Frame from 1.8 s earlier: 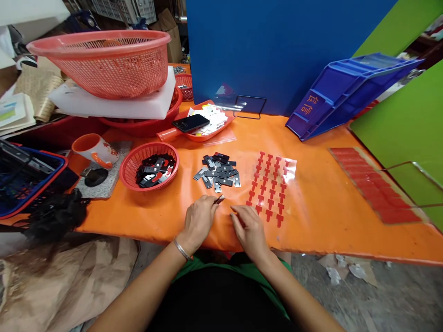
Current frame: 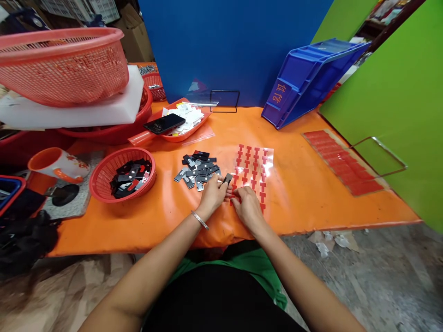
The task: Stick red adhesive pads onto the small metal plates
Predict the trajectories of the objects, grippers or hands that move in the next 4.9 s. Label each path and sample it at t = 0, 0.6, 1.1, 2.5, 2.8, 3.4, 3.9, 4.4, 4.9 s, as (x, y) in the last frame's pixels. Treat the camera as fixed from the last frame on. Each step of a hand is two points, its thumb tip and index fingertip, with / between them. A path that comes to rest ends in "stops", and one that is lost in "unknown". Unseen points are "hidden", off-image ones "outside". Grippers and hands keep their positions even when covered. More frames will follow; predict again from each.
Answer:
small dark metal plate: (228, 179) (229, 180) (229, 184) (221, 204) (221, 204) (221, 205) (222, 206) (221, 207) (178, 178)
red T-shaped adhesive pad: (234, 193) (235, 201) (240, 203) (225, 207) (225, 206) (223, 205) (223, 206) (202, 193) (179, 179)
left hand: (228, 183)/(227, 182) (230, 184)/(229, 183) (229, 188)/(228, 187) (223, 213)/(223, 206) (224, 212)/(224, 207) (222, 209)/(223, 207) (222, 210)/(224, 207) (222, 209)/(224, 207) (174, 184)/(178, 178)
right hand: (235, 197)/(233, 198) (239, 200)/(240, 202) (237, 203)/(244, 203) (223, 207)/(228, 205) (222, 207)/(228, 206) (227, 202)/(227, 204) (225, 200)/(228, 203) (223, 201)/(226, 199) (224, 196)/(223, 199)

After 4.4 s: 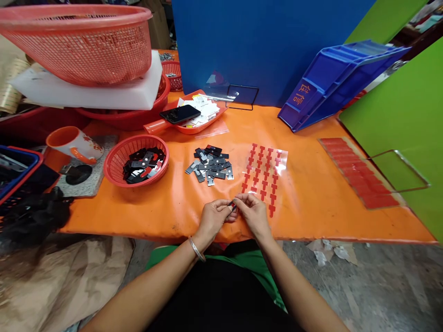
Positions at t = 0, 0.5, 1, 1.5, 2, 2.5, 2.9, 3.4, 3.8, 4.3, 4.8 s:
small dark metal plate: (233, 204) (194, 169) hidden hidden hidden hidden hidden hidden hidden hidden hidden
small dark metal plate: hidden hidden hidden (214, 190) (216, 200) (216, 200) (215, 199) (244, 192) (245, 189) (244, 191) (241, 200)
red T-shaped adhesive pad: (215, 187) (194, 170) hidden hidden hidden hidden hidden hidden hidden hidden hidden
left hand: (233, 206)/(235, 204) (190, 174)/(193, 169) (168, 168)/(171, 165) (216, 195)/(217, 196) (215, 200)/(216, 201) (215, 201)/(216, 201) (215, 200)/(218, 199) (247, 195)/(243, 195) (245, 194)/(245, 194) (247, 194)/(244, 193) (244, 209)/(244, 200)
right hand: (235, 198)/(238, 196) (238, 193)/(236, 196) (220, 175)/(218, 177) (219, 196)/(215, 198) (224, 206)/(216, 196) (224, 205)/(215, 196) (242, 201)/(240, 195) (256, 200)/(255, 202) (256, 200)/(252, 204) (261, 200)/(261, 202) (249, 203)/(254, 204)

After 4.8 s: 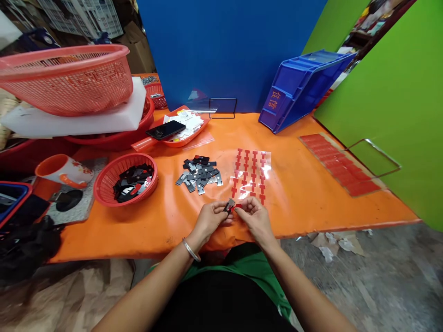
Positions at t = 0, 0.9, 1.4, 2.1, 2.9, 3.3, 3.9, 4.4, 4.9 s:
left hand: (233, 213)/(232, 205) (230, 217)/(231, 209) (232, 216)/(231, 208) (230, 212)/(231, 209) (230, 212)/(230, 209) (229, 211)/(229, 208) (131, 175)/(130, 166) (176, 197)/(181, 193) (209, 206)/(207, 197)
right hand: (235, 206)/(242, 206) (229, 210)/(234, 210) (229, 210)/(234, 210) (233, 205)/(234, 208) (229, 204)/(234, 208) (227, 204)/(230, 204) (207, 189)/(206, 192) (204, 180)/(204, 185) (215, 194)/(217, 199)

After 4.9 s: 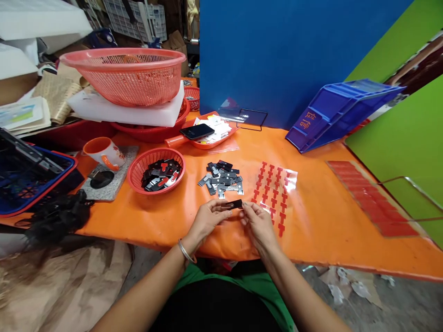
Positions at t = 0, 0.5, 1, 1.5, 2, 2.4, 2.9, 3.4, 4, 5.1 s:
small dark metal plate: (235, 204) (232, 208) (232, 211) (229, 211) (241, 207) (264, 210) (263, 210) (265, 210) (254, 221) (254, 220)
red T-shaped adhesive pad: (273, 220) (273, 220) (273, 220) (273, 220) (273, 220) (273, 220) (273, 223) (282, 223) (261, 224) (259, 223)
left hand: (235, 212)/(232, 203) (235, 206)/(232, 209) (227, 213)/(229, 213) (228, 212)/(227, 215) (241, 210)/(241, 211) (263, 211)/(262, 212) (266, 211)/(263, 212) (266, 214)/(264, 213) (258, 229)/(257, 223) (255, 228)/(257, 223)
right hand: (242, 202)/(241, 207) (237, 220)/(234, 227) (244, 220)/(236, 208) (238, 218)/(230, 207) (278, 222)/(276, 227) (275, 222)/(274, 224) (275, 220)/(273, 224) (283, 220)/(284, 222) (259, 222)/(265, 224) (256, 223)/(260, 224)

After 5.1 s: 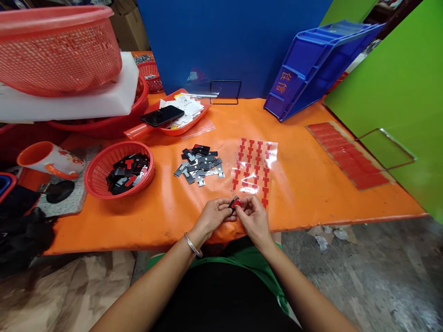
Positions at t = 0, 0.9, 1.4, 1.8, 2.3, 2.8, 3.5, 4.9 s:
left hand: (236, 209)/(237, 204) (238, 205)/(237, 204) (236, 206)/(238, 204) (238, 206)/(238, 206) (240, 206)/(240, 206) (237, 207)/(238, 206) (238, 206)/(239, 204) (190, 194)/(190, 188)
right hand: (236, 204)/(240, 204) (241, 203)/(241, 204) (239, 199)/(241, 202) (238, 199)/(241, 202) (237, 198)/(242, 202) (234, 201)/(236, 200) (239, 197)/(236, 200) (212, 173)/(211, 178)

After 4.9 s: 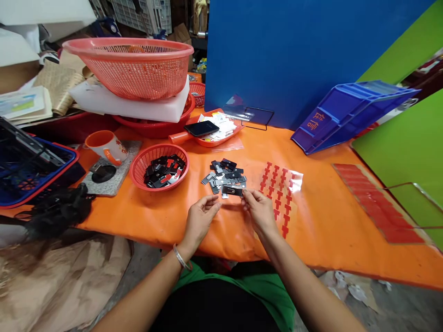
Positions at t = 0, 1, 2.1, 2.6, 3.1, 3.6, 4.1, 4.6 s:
small dark metal plate: (233, 191) (231, 213) (233, 214) (257, 216) (281, 221) (274, 216) (279, 219) (260, 223)
red T-shaped adhesive pad: (285, 229) (285, 229) (285, 229) (285, 229) (285, 229) (289, 232) (309, 232) (268, 226)
left hand: (221, 203)/(219, 197) (230, 215)/(229, 216) (230, 216)/(229, 218) (260, 219)/(257, 219) (287, 221)/(280, 220) (274, 215)/(274, 216) (277, 217)/(279, 218) (258, 229)/(263, 224)
right hand: (244, 188)/(241, 192) (241, 221)/(235, 210) (239, 220)/(232, 214) (294, 230)/(290, 230) (289, 230)/(286, 228) (292, 229)/(289, 233) (306, 229)/(310, 233) (267, 224)/(273, 226)

